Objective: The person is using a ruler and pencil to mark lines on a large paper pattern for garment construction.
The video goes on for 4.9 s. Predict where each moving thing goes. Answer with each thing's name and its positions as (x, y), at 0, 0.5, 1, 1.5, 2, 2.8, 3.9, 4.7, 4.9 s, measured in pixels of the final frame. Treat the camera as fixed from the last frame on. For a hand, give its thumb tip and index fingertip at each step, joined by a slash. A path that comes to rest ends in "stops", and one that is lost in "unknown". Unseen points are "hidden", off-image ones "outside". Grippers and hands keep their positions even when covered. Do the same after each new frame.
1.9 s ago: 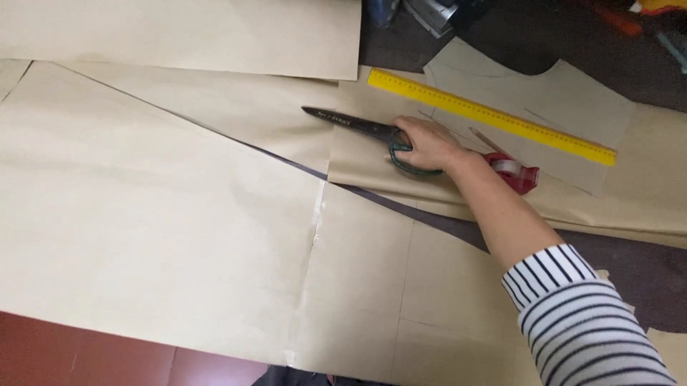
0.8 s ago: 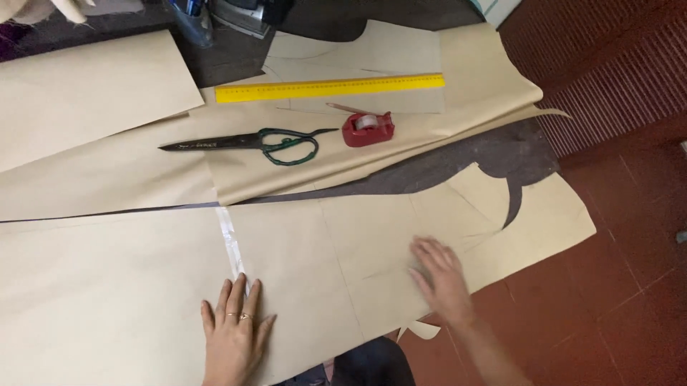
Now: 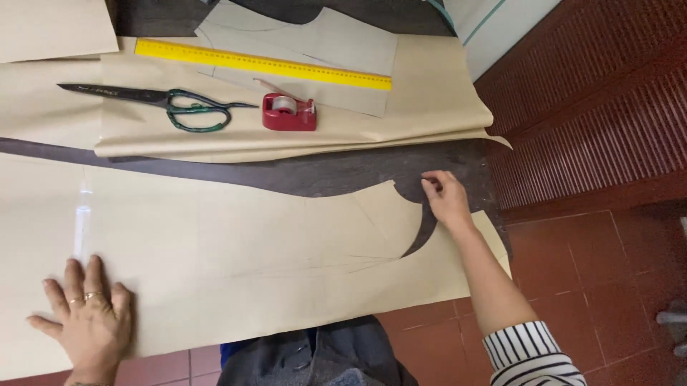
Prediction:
large beige paper pattern: (91, 263) (100, 268) (110, 265) (120, 273) (113, 267) (117, 261) (120, 262) (103, 262) (102, 260)
small paper strip: hidden hidden hidden (379, 206) (374, 206) (443, 206) hidden hidden hidden
left hand: (121, 289)/(95, 258) (301, 273)/(298, 247) (346, 226)/(343, 195) (342, 229)/(344, 224) (342, 222)/(343, 218) (338, 246)/(340, 222) (299, 252)/(293, 218) (175, 283)/(141, 260) (176, 282)/(142, 259)
right hand: (427, 181)/(424, 177) (412, 211)/(425, 204) (412, 216)/(420, 212) (410, 213)/(405, 208) (391, 208)/(394, 204) (451, 225)/(453, 220) (491, 330)/(482, 338) (413, 247)/(419, 220) (393, 251)/(395, 222)

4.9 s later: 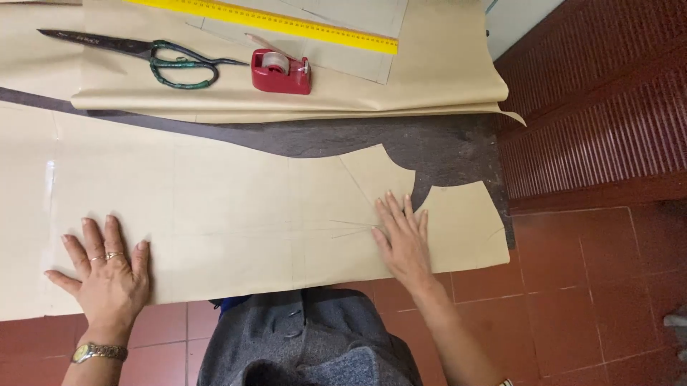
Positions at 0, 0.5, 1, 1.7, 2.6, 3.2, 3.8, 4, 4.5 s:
large beige paper pattern: (59, 212) (87, 205) (51, 206) (35, 206) stops
left hand: (143, 242)/(110, 216) (130, 223)/(95, 202) (108, 219)/(74, 199) unknown
right hand: (378, 227)/(383, 196) (483, 192)/(495, 175) (490, 184)/(508, 181) (489, 183)/(507, 184) stops

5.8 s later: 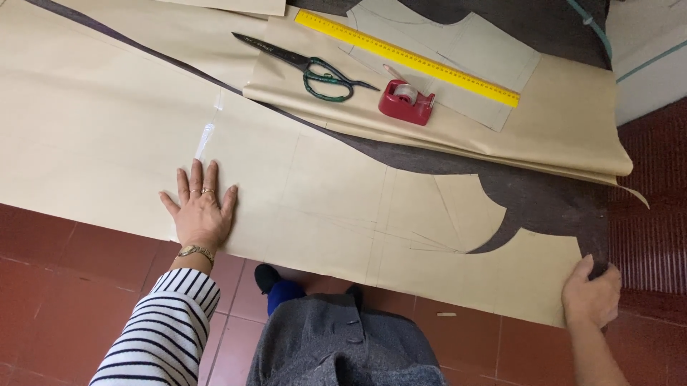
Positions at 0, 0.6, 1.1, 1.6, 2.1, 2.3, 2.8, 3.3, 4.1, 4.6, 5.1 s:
yellow ruler: (409, 59) (409, 59) (409, 59) (392, 58) (407, 58) (421, 49) (308, 189) (243, 210) (265, 231) (260, 232) (248, 229)
wooden pencil: (398, 76) (398, 76) (398, 76) (398, 76) (398, 76) (398, 76) (398, 76) (398, 76) (398, 76) (409, 66) (440, 196)
right hand: (590, 259)/(608, 267) (591, 261)/(610, 268) (488, 117)/(489, 104) (478, 106)/(471, 84) (486, 110)/(493, 107) (493, 141)/(500, 137) (381, 245)/(387, 223) (372, 258)/(384, 249) (371, 84)/(371, 80) (397, 64)/(408, 80) (441, 192)/(439, 183)

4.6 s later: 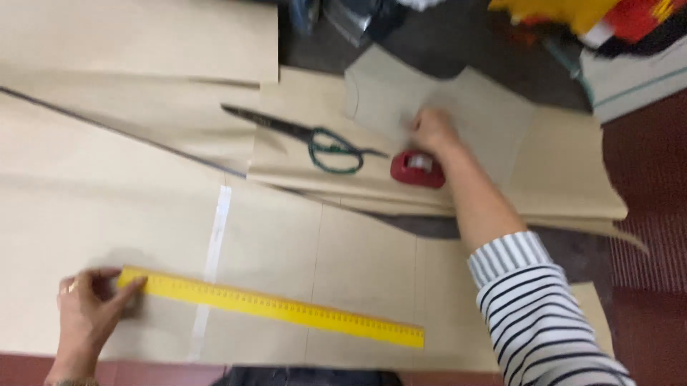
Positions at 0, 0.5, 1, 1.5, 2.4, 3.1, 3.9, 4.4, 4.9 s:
yellow ruler: (275, 308) (258, 303) (265, 306) (263, 297) (253, 296) stops
wooden pencil: (419, 124) (487, 279) (445, 376) (437, 372) (430, 369) stops
left hand: (140, 283)/(118, 276) (135, 278)/(110, 275) (122, 276)/(107, 280) (120, 263)/(111, 267) (108, 261)/(102, 265) (108, 261)/(102, 266) (110, 259)/(97, 265) stops
right hand: (406, 122)/(419, 138) (489, 276)/(484, 265) (436, 366)/(428, 349) (414, 364)/(417, 348) (412, 359)/(409, 347) stops

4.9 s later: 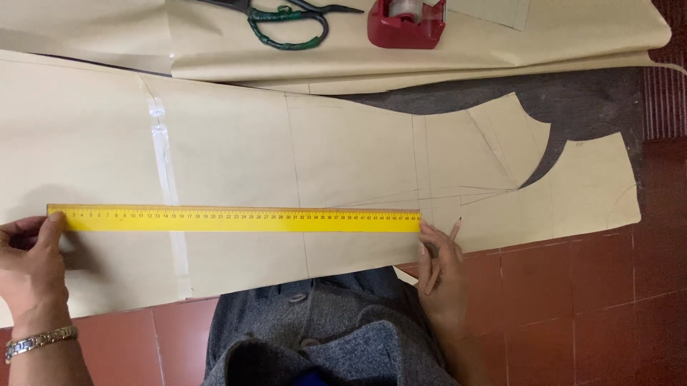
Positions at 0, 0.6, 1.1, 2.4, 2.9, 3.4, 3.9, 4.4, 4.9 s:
yellow ruler: (236, 219) (236, 220) (239, 219) (242, 219) (206, 222) (213, 220) (246, 221) (17, 224) (34, 221)
wooden pencil: (443, 254) (443, 256) (444, 256) (305, 205) (70, 189) (355, 180) (440, 225) (244, 236) (242, 240)
left hand: (54, 213)/(43, 222) (53, 213)/(40, 222) (67, 220)/(69, 217) (189, 228)/(76, 210) (197, 227)/(91, 210) (97, 223)/(46, 219) (57, 226)/(41, 228) outside outside
right hand: (422, 249)/(420, 235) (421, 248)/(418, 236) (421, 249)/(419, 237) (282, 207)/(273, 206) (47, 200)/(40, 201) (329, 183)/(332, 191) (418, 221)/(423, 231) (223, 233)/(235, 231) (223, 231)/(229, 231)

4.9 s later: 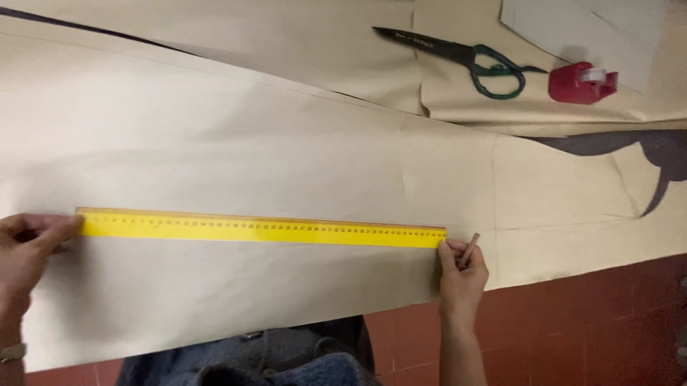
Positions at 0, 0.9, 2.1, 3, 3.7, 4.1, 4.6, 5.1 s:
yellow ruler: (266, 231) (261, 228) (263, 230) (263, 229) (257, 228) (261, 226) (269, 226) (316, 203)
wooden pencil: (468, 252) (470, 250) (468, 251) (468, 252) (467, 248) (469, 246) (471, 247) (525, 227)
left hand: (77, 219)/(69, 222) (68, 217)/(70, 227) (67, 219)/(56, 225) (68, 218)/(54, 226) (68, 216)/(75, 226) (74, 213)/(76, 224) (62, 215)/(55, 222) (97, 198)/(93, 204)
right hand: (445, 244)/(445, 244) (443, 240)/(446, 241) (441, 240)/(444, 240) (441, 240)/(444, 242) (441, 240)/(443, 240) (444, 238)/(447, 245) (444, 238)/(447, 241) (501, 210)/(508, 218)

